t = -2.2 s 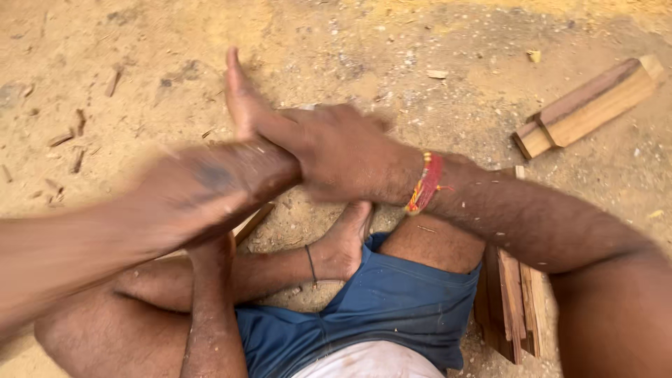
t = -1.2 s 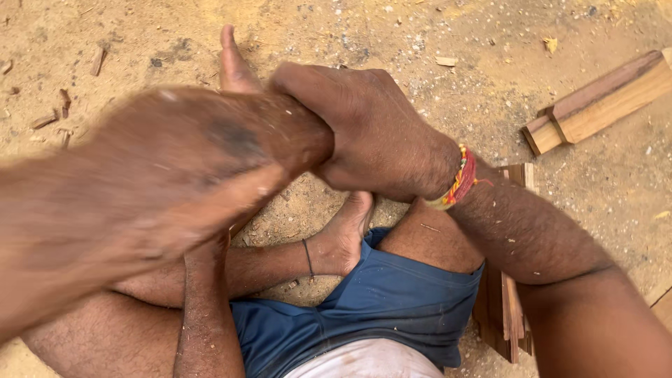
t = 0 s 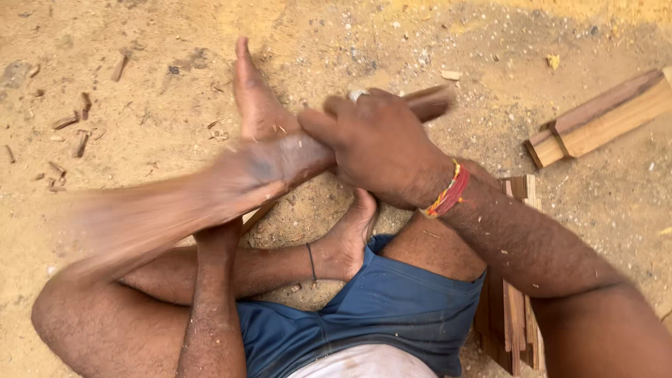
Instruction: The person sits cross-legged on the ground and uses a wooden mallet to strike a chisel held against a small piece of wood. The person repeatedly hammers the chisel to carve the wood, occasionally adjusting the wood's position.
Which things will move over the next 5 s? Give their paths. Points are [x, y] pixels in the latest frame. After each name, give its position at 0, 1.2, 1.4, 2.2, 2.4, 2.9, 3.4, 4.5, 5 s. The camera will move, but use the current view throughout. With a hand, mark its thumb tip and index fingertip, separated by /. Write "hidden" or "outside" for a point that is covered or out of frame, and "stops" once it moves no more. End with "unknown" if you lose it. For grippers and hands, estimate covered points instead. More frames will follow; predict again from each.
dark wooden mallet: [247, 176] [363, 79] [356, 86] stops
wood-handled chisel: hidden [308, 98] [324, 110] [317, 103] [322, 98] [192, 113] [109, 166] hidden hidden
left hand: [233, 193]/[212, 175] [335, 118]/[307, 84] [341, 124]/[327, 104] [336, 123]/[322, 98] [337, 124]/[324, 99] [235, 129]/[225, 106] [161, 155]/[134, 141] [217, 158]/[206, 149] [222, 161]/[210, 151]
right hand: [325, 152]/[314, 124] [372, 128]/[386, 116] [391, 77]/[401, 52] outside [343, 25]/[334, 39] [324, 71]/[318, 75] [270, 197]/[241, 176] [106, 219]/[104, 190] [113, 204]/[125, 175]

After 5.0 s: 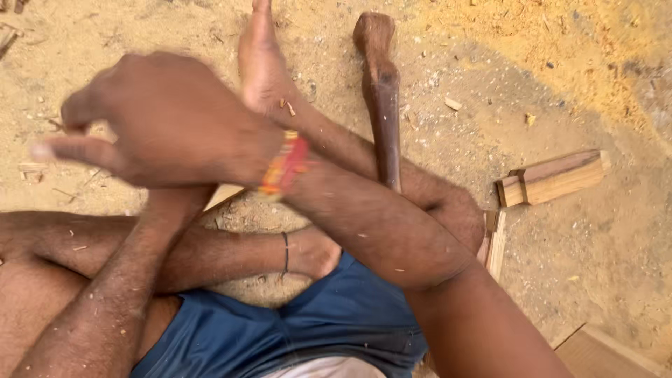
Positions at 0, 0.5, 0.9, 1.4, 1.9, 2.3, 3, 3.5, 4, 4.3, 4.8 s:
wood-handled chisel: hidden [225, 112] [279, 71] [283, 56] [290, 54] [296, 62] [279, 78] [286, 70] [280, 75] [263, 92] [235, 99]
notched wooden block: [223, 196] [223, 196] [235, 150] [3, 81] [132, 128] [132, 128] [193, 170] [215, 173] [220, 155] [231, 159] [228, 175]
left hand: [218, 117]/[202, 100] [250, 140]/[242, 93] [244, 171]/[245, 135] outside [13, 190]/[9, 165] outside [179, 167]/[166, 121] [248, 202]/[221, 123] [244, 178]/[199, 118] [250, 189]/[212, 126] [231, 78]/[224, 50]
right hand: [55, 134]/[80, 96] [265, 161]/[273, 141] [298, 124]/[311, 120] [291, 108]/[285, 109] [292, 113]/[290, 113] [306, 121]/[305, 109] [306, 124]/[308, 102] [309, 120]/[313, 108] [303, 124]/[304, 114] [297, 139]/[297, 133] [257, 161]/[266, 143]

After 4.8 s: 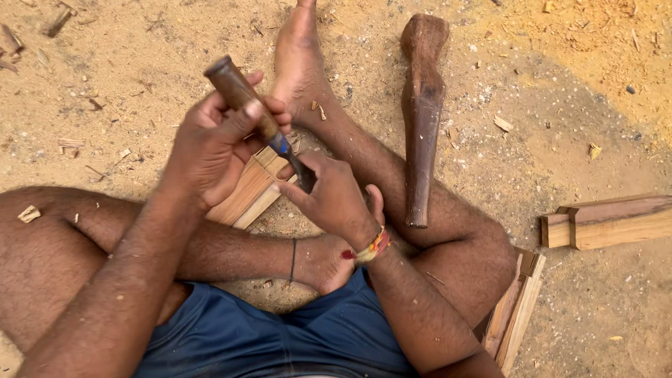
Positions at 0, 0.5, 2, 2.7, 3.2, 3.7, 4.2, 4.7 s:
dark wooden mallet: [423, 113] [423, 113] [425, 122] [513, 175] [433, 44] [317, 96] [532, 72] [451, 103]
wood-handled chisel: [262, 124] [229, 136] [269, 119] [271, 120] [254, 126] [251, 145] [233, 122] [259, 133]
left hand: [256, 105]/[260, 76] [276, 144]/[268, 138] [303, 135]/[286, 115] [305, 137]/[291, 120] [290, 137]/[283, 138] [286, 149]/[282, 139] [277, 109]/[271, 108] [306, 138]/[295, 126]
right hand: [277, 186]/[289, 168] [427, 135]/[457, 110] [409, 138]/[446, 101] [465, 158]/[500, 105] [427, 113]/[444, 80] [388, 161]/[404, 121] [408, 150]/[425, 120] [411, 150]/[413, 129]

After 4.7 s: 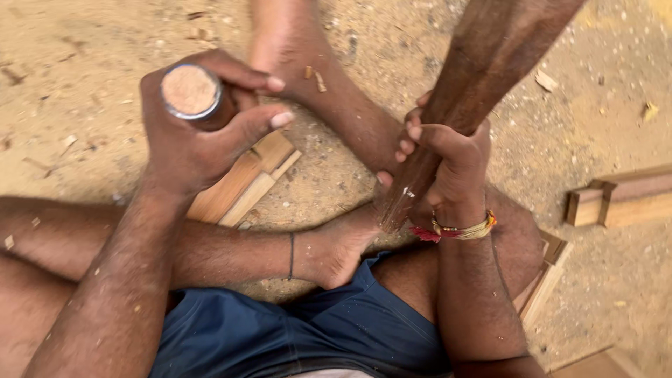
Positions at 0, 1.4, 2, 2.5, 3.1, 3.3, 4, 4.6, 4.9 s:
dark wooden mallet: [483, 63] [354, 70] [325, 58] [295, 124] [451, 106] [455, 108] [459, 121] [481, 142] [322, 138]
wood-handled chisel: [208, 107] [229, 131] [211, 142] [205, 152] [235, 135] [236, 132] [242, 144] [229, 139] [235, 156]
left hand: [277, 113]/[262, 95] [291, 128]/[280, 127] [266, 137]/[258, 133] [263, 146]/[252, 134] [301, 145]/[291, 133] [307, 146]/[289, 135] [315, 150]/[295, 144] [298, 141]/[281, 142] [298, 145]/[283, 135]
right hand: [421, 127]/[423, 96] [437, 153]/[459, 105] [416, 141]/[445, 80] [385, 167]/[406, 126] [409, 166]/[407, 157] [415, 165]/[413, 152] [415, 165]/[422, 146] [448, 181]/[489, 143] [408, 206]/[437, 167]

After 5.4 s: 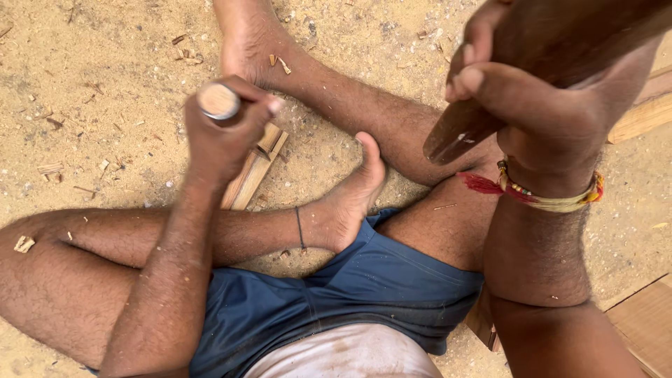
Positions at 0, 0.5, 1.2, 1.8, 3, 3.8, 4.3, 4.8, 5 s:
dark wooden mallet: [556, 42] [549, 54] [558, 51] [507, 42] [380, 41] [407, 63] [344, 75] [457, 61] [486, 61]
wood-handled chisel: [224, 108] [217, 107] [235, 111] [232, 123] [178, 113] [284, 85] [288, 77] [268, 75] [267, 66]
left hand: [275, 102]/[266, 105] [272, 99]/[264, 105] [287, 106]/[279, 109] [281, 115]/[276, 119] [219, 97]/[213, 92] [326, 92]/[308, 83] [327, 91]/[311, 74] [309, 76]/[289, 71] [307, 72]/[290, 63]
right hand: [476, 74]/outside [455, 94]/[510, 36] [439, 97]/[477, 31] [422, 86]/[430, 81] [354, 101]/[364, 75] [386, 89]/[386, 68] [401, 145]/[410, 104] [431, 101]/[438, 71] [446, 86]/[457, 62]

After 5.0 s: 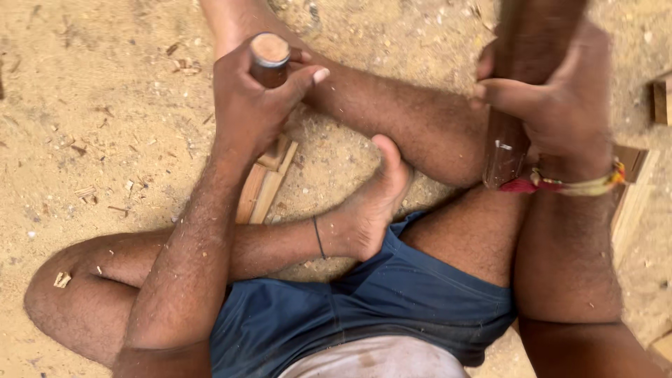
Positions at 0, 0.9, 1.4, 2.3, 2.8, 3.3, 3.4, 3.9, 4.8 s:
dark wooden mallet: [533, 47] [343, 77] [444, 63] [352, 66] [482, 60] [427, 54] [469, 60] [302, 56] [371, 53]
wood-handled chisel: [269, 71] [282, 82] [254, 81] [248, 80] [258, 53] [191, 122] [184, 143] [154, 147] [177, 154]
left hand: [313, 74]/[295, 64] [322, 94]/[307, 74] [306, 84]/[288, 77] [297, 84]/[277, 71] [301, 65]/[281, 55] [240, 101]/[227, 102] [235, 125]/[223, 127] [164, 142]/[149, 144] [207, 131]/[197, 132]
right hand: [479, 81]/[495, 50] [416, 147]/[432, 107] [433, 124]/[446, 79] [405, 150]/[422, 100] [426, 115]/[434, 73] [418, 126]/[442, 68] [427, 133]/[447, 61] [362, 122]/[365, 39] [390, 115]/[403, 28]

